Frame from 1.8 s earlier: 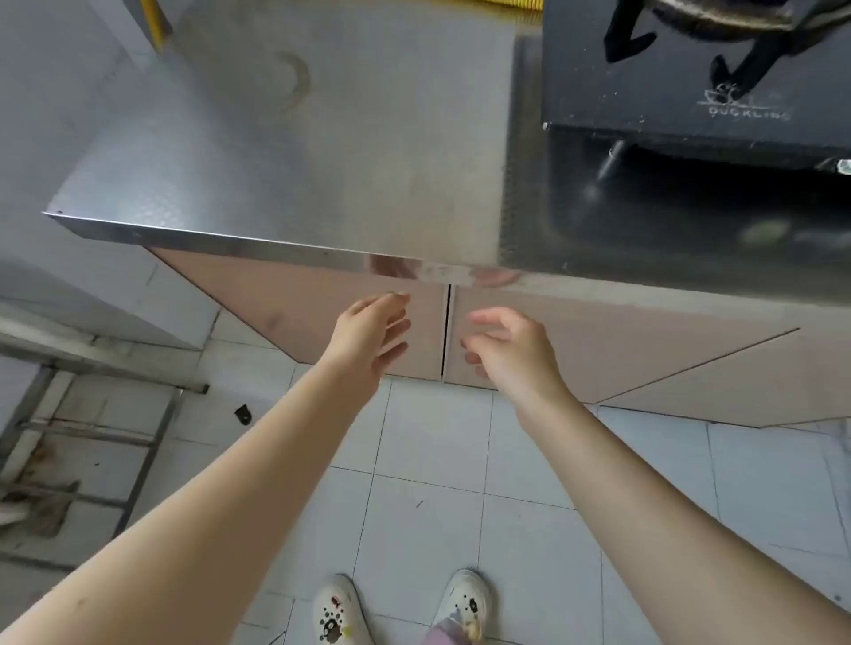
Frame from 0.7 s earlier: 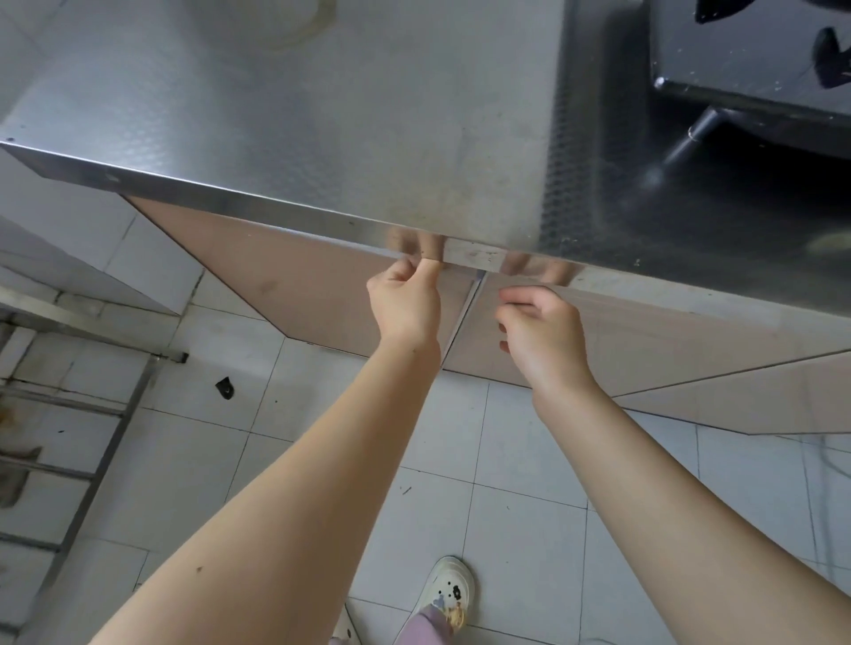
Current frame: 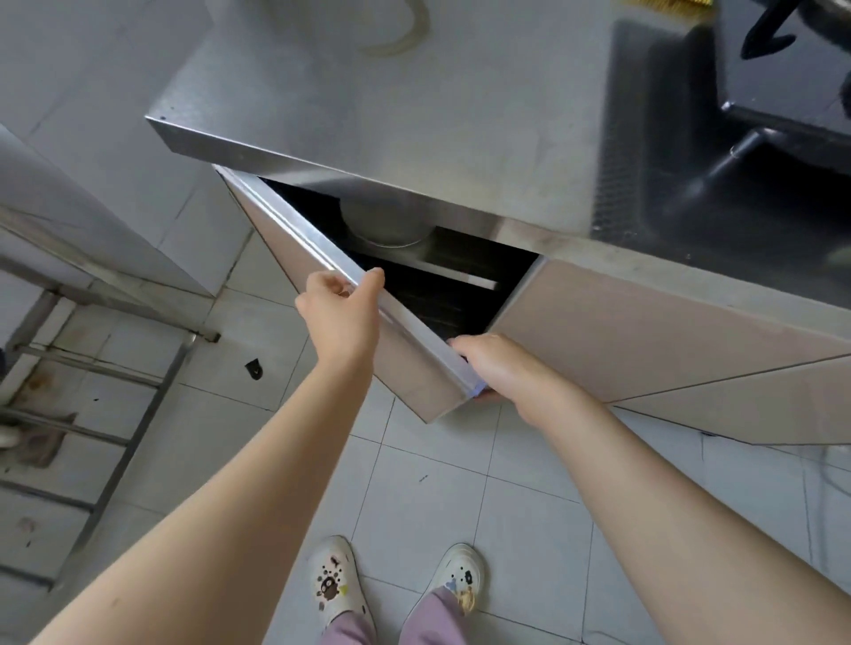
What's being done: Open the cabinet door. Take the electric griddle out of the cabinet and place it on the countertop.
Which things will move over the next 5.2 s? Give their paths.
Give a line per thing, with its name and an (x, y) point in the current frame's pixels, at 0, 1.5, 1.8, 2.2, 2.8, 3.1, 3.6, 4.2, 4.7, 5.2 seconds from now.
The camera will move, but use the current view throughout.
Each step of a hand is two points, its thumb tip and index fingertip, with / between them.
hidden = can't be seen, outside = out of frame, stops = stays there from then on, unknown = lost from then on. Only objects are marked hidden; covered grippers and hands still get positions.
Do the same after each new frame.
pink and steel cabinet door: (379, 332) (202, 344) stops
pink and steel cabinet door: (638, 339) (638, 339) (638, 339) (610, 345) (598, 374) (640, 386) (638, 455) (721, 496) stops
left hand: (379, 268)/(359, 289) (341, 313)/(343, 278) (516, 299)/(501, 265) (589, 280)/(557, 261) (602, 330)/(564, 359) (641, 433)/(597, 456) (742, 529)/(704, 513) (650, 425)/(640, 412) (461, 335)/(461, 319) (372, 308)/(373, 296)
right hand: (450, 352)/(443, 371) (407, 321)/(388, 313) (585, 320)/(569, 309) (642, 327)/(629, 314) (674, 359)/(700, 358) (718, 401)/(741, 400) (811, 551)/(843, 506) (778, 466)/(785, 429) (534, 363)/(514, 349) (407, 329)/(393, 324)

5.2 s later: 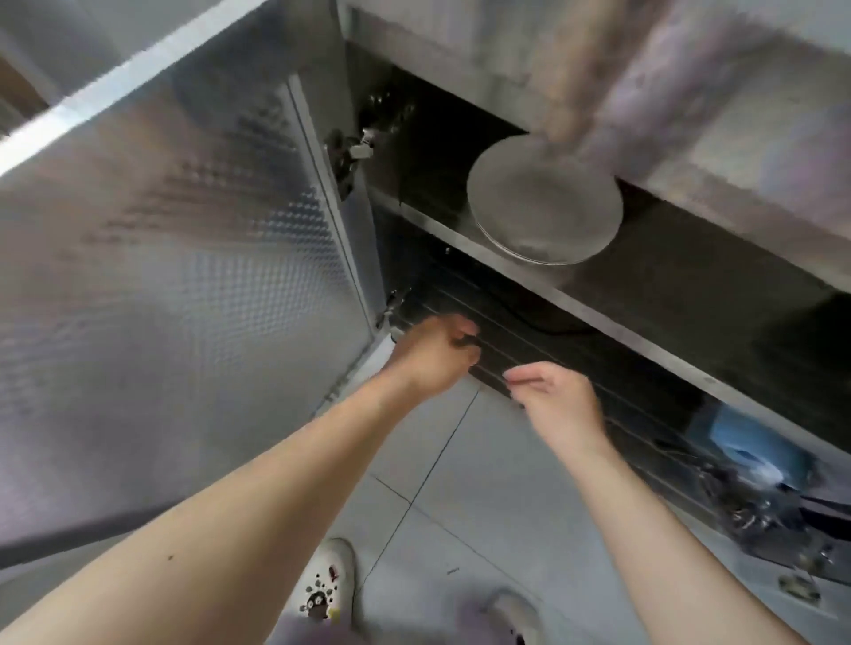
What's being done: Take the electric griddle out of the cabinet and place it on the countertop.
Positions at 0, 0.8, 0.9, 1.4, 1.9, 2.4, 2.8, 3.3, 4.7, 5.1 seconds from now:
black electric griddle: hidden (515, 256) (515, 256) (510, 248) (511, 258) (525, 323) (508, 354) (491, 343) (493, 341) (485, 408)
black power plug with cord: hidden (445, 255) (445, 255) (445, 255) (445, 255) (442, 287) (429, 323) hidden hidden hidden
left hand: (477, 346)/(480, 325) (474, 317)/(471, 304) (480, 312)/(475, 299) (471, 305)/(468, 294) (468, 306)/(463, 295) (453, 291)/(456, 301) (473, 334)/(475, 331) (449, 321)/(461, 323) (452, 330)/(460, 326) (427, 400)/(437, 388)
right hand: (517, 389)/(499, 376) (524, 316)/(519, 312) (525, 299)/(519, 301) (523, 241)/(522, 256) (534, 262)/(528, 271) (570, 335)/(562, 331) (565, 345)/(555, 340) (565, 344)/(560, 351) (565, 357)/(558, 348) (586, 417)/(578, 410)

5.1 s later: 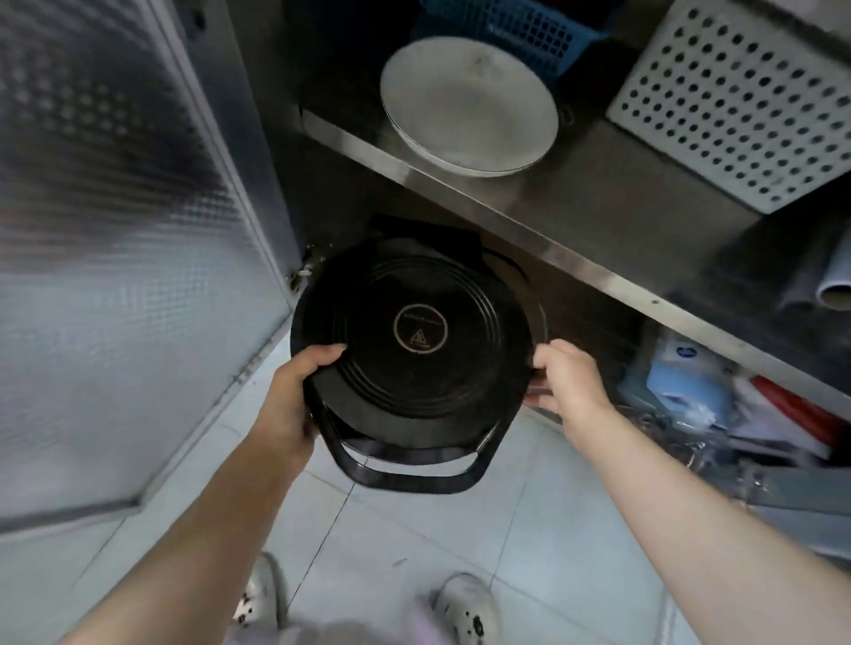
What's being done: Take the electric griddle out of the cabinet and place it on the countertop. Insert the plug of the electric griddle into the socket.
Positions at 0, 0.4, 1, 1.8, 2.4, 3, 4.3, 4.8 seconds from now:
black electric griddle: (416, 352) (331, 485) hidden hidden outside outside outside outside
left hand: (344, 352)/(360, 344) outside/(143, 552) unknown
right hand: (534, 368)/(526, 361) (639, 460)/(613, 471) unknown

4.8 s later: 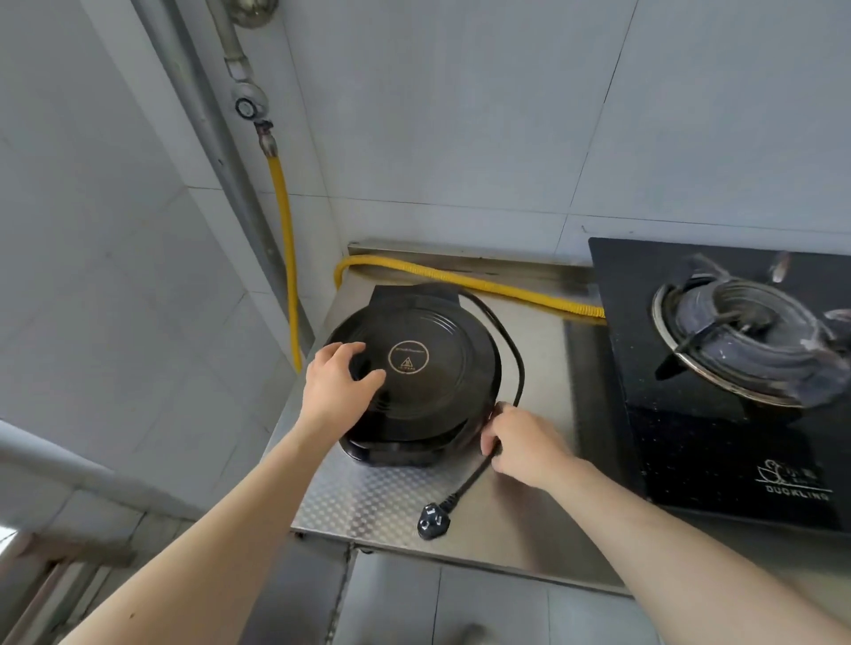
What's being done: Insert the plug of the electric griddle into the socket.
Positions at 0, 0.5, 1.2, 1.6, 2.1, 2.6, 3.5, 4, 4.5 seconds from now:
black power plug with cord: (433, 520) (512, 403) (353, 217) (373, 197) (428, 232) (438, 125) outside outside outside
left hand: (378, 366)/(360, 340) (384, 333)/(369, 314) (350, 238)/(343, 223) (356, 206)/(369, 195) (371, 308)/(373, 313) (403, 182)/(406, 166) outside outside outside
right hand: (498, 458)/(480, 452) (534, 355)/(535, 341) (444, 185)/(437, 184) (406, 222)/(395, 211) (427, 246)/(442, 250) (438, 141)/(456, 159) outside outside outside

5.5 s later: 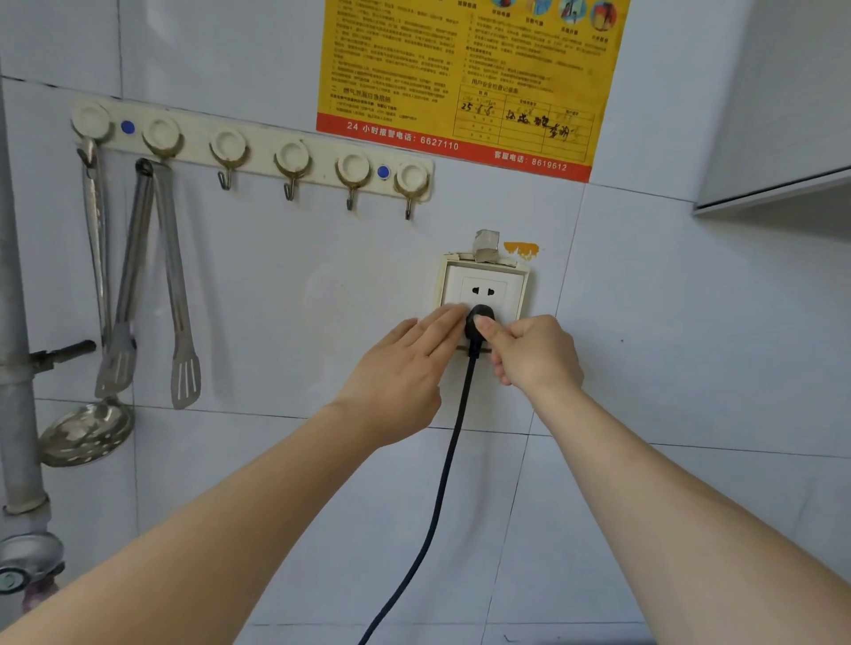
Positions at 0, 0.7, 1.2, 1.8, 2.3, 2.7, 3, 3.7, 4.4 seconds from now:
left hand: (433, 376)/(464, 308) (317, 557)/(350, 463) outside outside outside outside outside outside outside
right hand: (479, 312)/(490, 358) (401, 441)/(413, 483) outside outside outside outside outside outside outside

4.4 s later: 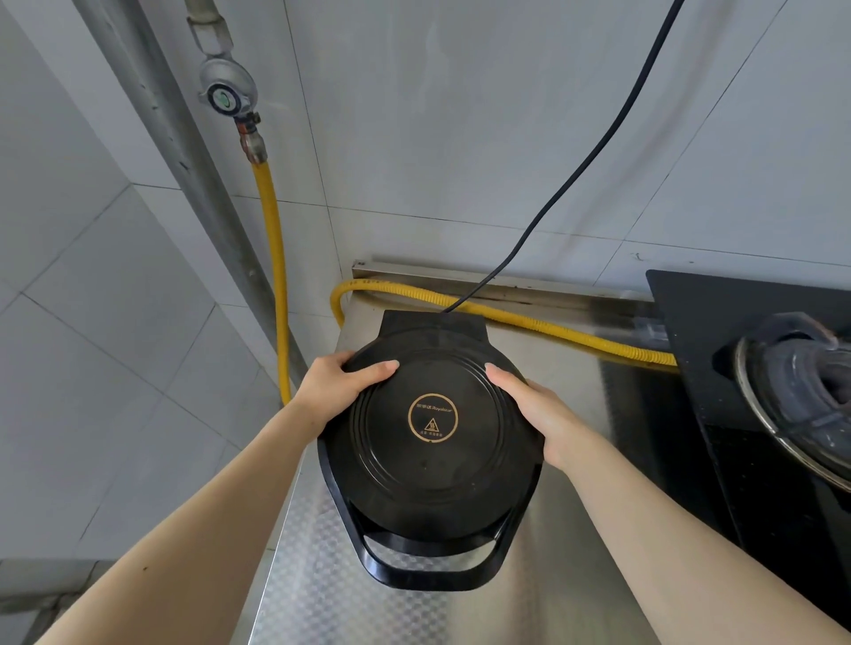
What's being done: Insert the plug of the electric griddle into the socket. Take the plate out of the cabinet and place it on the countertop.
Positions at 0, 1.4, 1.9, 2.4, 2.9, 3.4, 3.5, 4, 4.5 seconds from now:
black electric griddle: (432, 439) (423, 394) stops
white floral plate: hidden hidden hidden (431, 572) (424, 501) (428, 504) (429, 507) (435, 635) outside
left hand: (395, 359)/(374, 361) outside outside (409, 595)/(400, 573) (386, 504)/(358, 483) (388, 507)/(376, 490) (389, 510)/(377, 496) (387, 635)/(371, 617) outside
right hand: (482, 365)/(496, 383) outside outside (465, 596)/(460, 598) (464, 503)/(469, 483) (462, 501)/(463, 485) (464, 502)/(465, 484) (474, 606)/(472, 598) outside

